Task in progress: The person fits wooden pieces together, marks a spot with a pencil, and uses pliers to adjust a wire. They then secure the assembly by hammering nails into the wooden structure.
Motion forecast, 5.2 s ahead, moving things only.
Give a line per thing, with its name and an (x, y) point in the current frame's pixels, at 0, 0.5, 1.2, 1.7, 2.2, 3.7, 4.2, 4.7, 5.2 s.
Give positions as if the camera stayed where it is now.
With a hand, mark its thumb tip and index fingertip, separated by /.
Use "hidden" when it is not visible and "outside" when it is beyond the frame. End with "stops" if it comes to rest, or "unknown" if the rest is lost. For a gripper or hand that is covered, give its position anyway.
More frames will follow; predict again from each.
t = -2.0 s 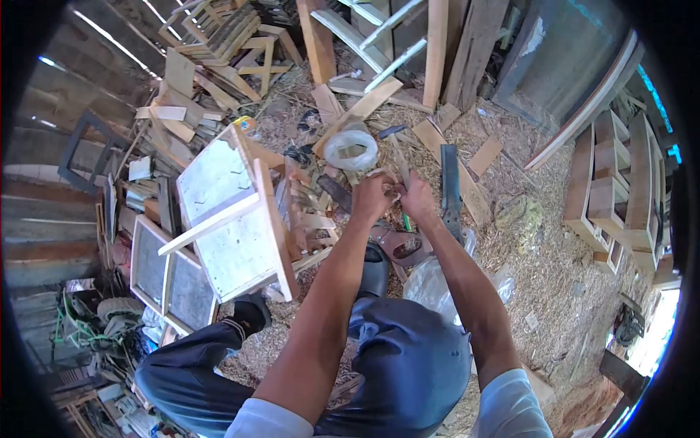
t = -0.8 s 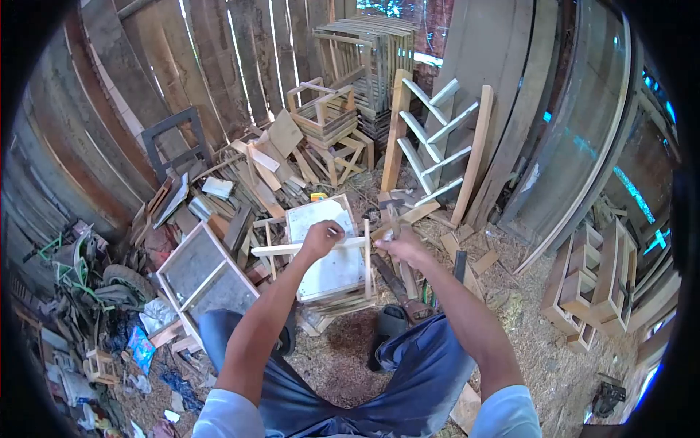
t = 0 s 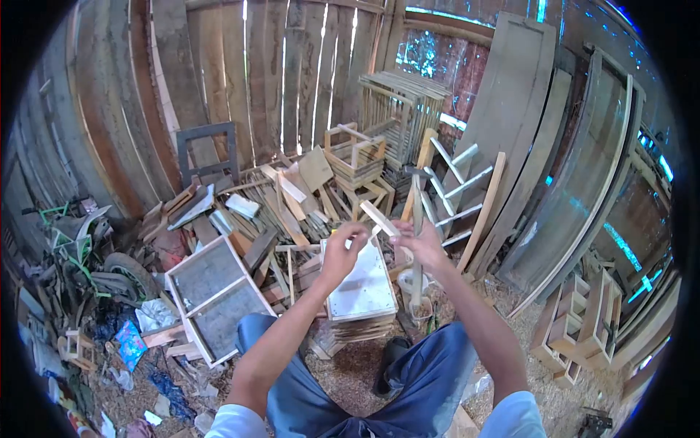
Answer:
wooden-handled hammer: (418, 212) (411, 185) (421, 186) (414, 185) (420, 185) (419, 182) (403, 188) (397, 187) (397, 185)
T-shaped wooden assembly: (373, 231) (376, 222) (394, 219) (391, 224) (384, 217) (385, 212) (378, 220) (373, 220) (372, 222)
left hand: (363, 233)/(364, 230) (336, 207)/(335, 205) (381, 212)/(380, 216) (377, 214)/(375, 215) (373, 223)/(371, 222) (376, 202)/(377, 203) (372, 208)/(373, 209) (354, 192)/(347, 184) (377, 196)/(378, 192)
right hand: (391, 241)/(396, 225) (399, 219)/(400, 195) (412, 217)/(412, 200) (414, 211)/(418, 197) (397, 212)/(404, 202) (402, 203)/(405, 194) (393, 219)/(399, 205) (386, 217)/(392, 202) (385, 218)/(389, 198)

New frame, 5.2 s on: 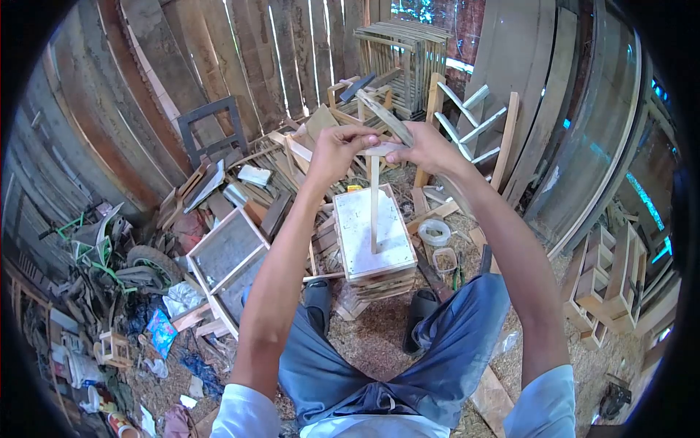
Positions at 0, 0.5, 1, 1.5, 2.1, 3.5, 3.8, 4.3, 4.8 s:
right hand: (387, 162)/(390, 141) (385, 161)/(390, 144) (392, 162)/(394, 142) (390, 161)/(393, 143) (395, 162)/(402, 145) (392, 156)/(400, 139) (394, 158)/(404, 142) stops

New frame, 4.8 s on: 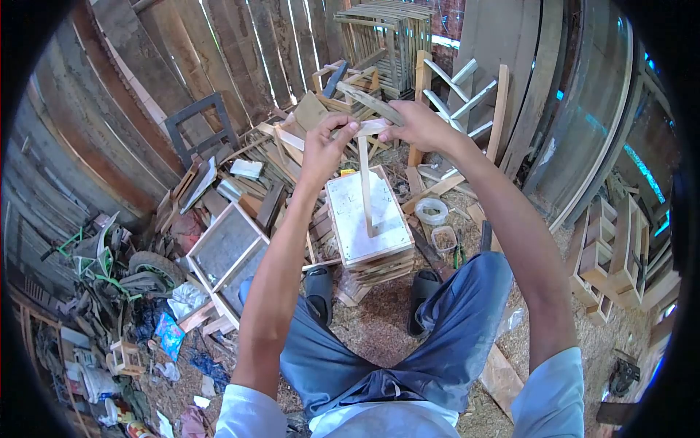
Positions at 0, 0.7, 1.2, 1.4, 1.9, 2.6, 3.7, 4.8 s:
wooden-handled hammer: (386, 111) (410, 111) (404, 121) (409, 120) (411, 111) (406, 133) (404, 121) (403, 138)
right hand: (382, 137)/(390, 121) (411, 123)/(422, 129) (407, 137)/(419, 140) (412, 134)/(423, 132) (411, 128)/(422, 128) (410, 143)/(422, 141) (407, 133)/(416, 131) (405, 151)/(411, 145)

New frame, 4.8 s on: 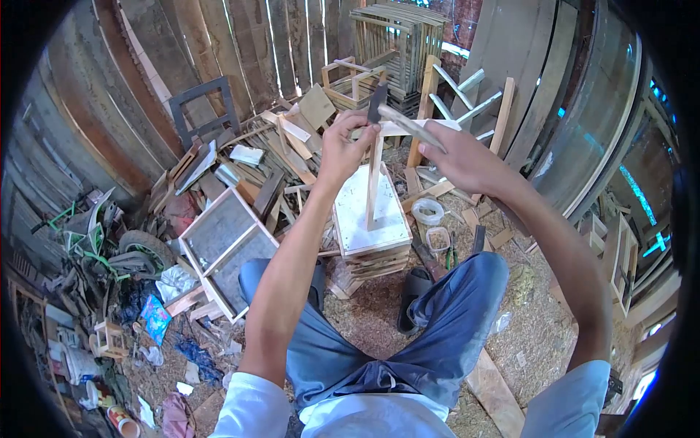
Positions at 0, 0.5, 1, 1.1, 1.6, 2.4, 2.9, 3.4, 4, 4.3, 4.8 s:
wooden-handled hammer: (421, 134) (421, 129) (411, 126) (405, 123) (413, 108) (404, 115) (409, 103) (406, 101) (415, 103) (416, 102) (424, 100)
T-shaped wooden assembly: (377, 149) (375, 149) (373, 153) (371, 153) (374, 147) (375, 137) (383, 140) (383, 141) (388, 143) (391, 144) (395, 139)
left hand: (376, 129)/(372, 125) (373, 128)/(370, 124) (362, 123)/(350, 114) (359, 118)/(349, 125) (362, 140)/(362, 119) (366, 131)/(366, 116) (377, 133)/(371, 113) (384, 132)/(376, 111) (390, 133)/(381, 112) (394, 135)/(384, 112) (398, 134)/(383, 116)
right hand: (423, 145)/(427, 140) (422, 134)/(429, 134) (396, 143)/(411, 139) (387, 149)/(404, 144) (402, 136)/(414, 124) (392, 142)/(397, 129) (403, 125)/(414, 115) (402, 125)/(412, 113) (407, 131)/(413, 115) (409, 131)/(418, 115) (411, 118)/(421, 113)

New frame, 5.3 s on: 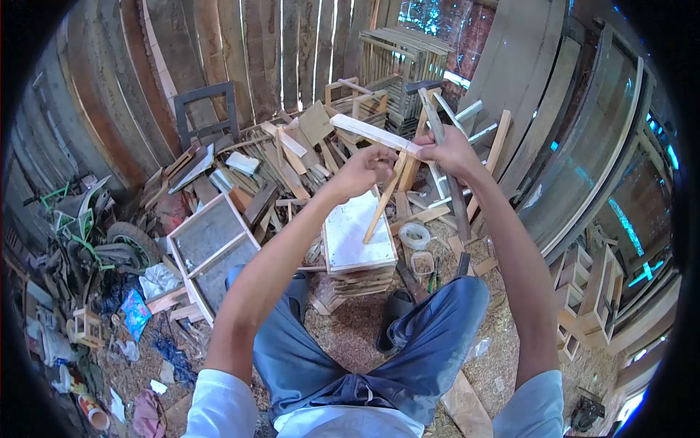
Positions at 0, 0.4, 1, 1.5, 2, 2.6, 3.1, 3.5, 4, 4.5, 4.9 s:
wooden-handled hammer: (436, 127) (424, 134) (423, 133) (409, 128) (401, 131) (401, 120) (396, 122) (400, 127) (427, 135) (429, 144) (424, 132)
T-shaped wooden assembly: (399, 166) (394, 162) (392, 160) (376, 163) (380, 168) (380, 172) (377, 172) (372, 171) (381, 168) (376, 172) (376, 173)
left hand: (392, 174)/(395, 154) (398, 168)/(397, 149) (393, 159)/(388, 146) (372, 158)/(371, 146) (383, 160)/(372, 137) stops
right hand: (418, 153)/(421, 142) (412, 152)/(412, 139) (405, 151)/(416, 144) (403, 148)/(410, 139) (399, 148)/(408, 140) (389, 138)/(396, 131) (387, 140)/(395, 135) (395, 155)/(405, 142) (422, 147)/(432, 146) (430, 149)/(437, 151) (426, 140)/(435, 146)

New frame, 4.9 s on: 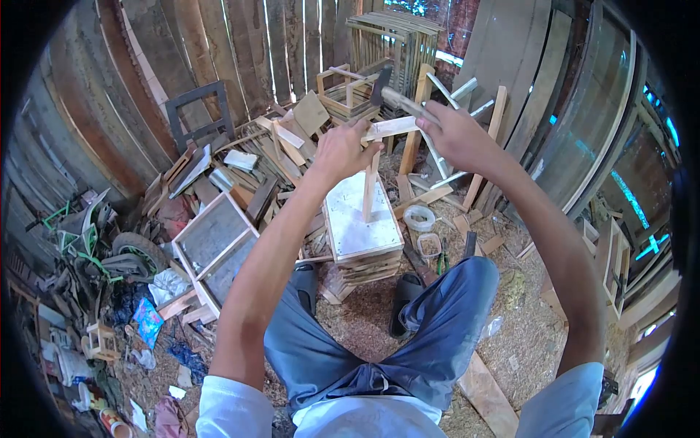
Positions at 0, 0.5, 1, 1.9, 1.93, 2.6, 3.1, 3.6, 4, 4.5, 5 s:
wooden-handled hammer: (420, 113) (415, 117) (438, 124) (455, 252) (455, 253) (455, 251) hidden hidden hidden hidden hidden
T-shaped wooden assembly: (374, 158) (368, 147) (408, 152) (443, 251) (443, 252) (439, 261) (491, 199) (393, 106) (365, 127) (377, 132) (377, 136)
green-handled pliers: (442, 261) (442, 261) (442, 261) (442, 261) (442, 261) (447, 252) (517, 177) (441, 121) (411, 145) (415, 146) (414, 153)
left hand: (380, 146)/(366, 126) (372, 137)/(361, 118) (427, 130)/(419, 132) (445, 245)/(439, 250) (444, 245)/(439, 251) (437, 255)/(431, 255) (496, 204)/(491, 199) (404, 111)/(391, 99) (383, 134)/(372, 118) (392, 130)/(380, 121) (389, 138)/(384, 136)
right hand: (422, 121)/(432, 126) (407, 129)/(417, 123) (432, 130)/(437, 130) (457, 254)/(460, 248) (457, 255)/(460, 248) (438, 264)/(450, 259) (505, 185)/(506, 189) (439, 144)/(447, 121) (416, 167)/(426, 148) (421, 171)/(428, 140) (399, 168)/(407, 176)

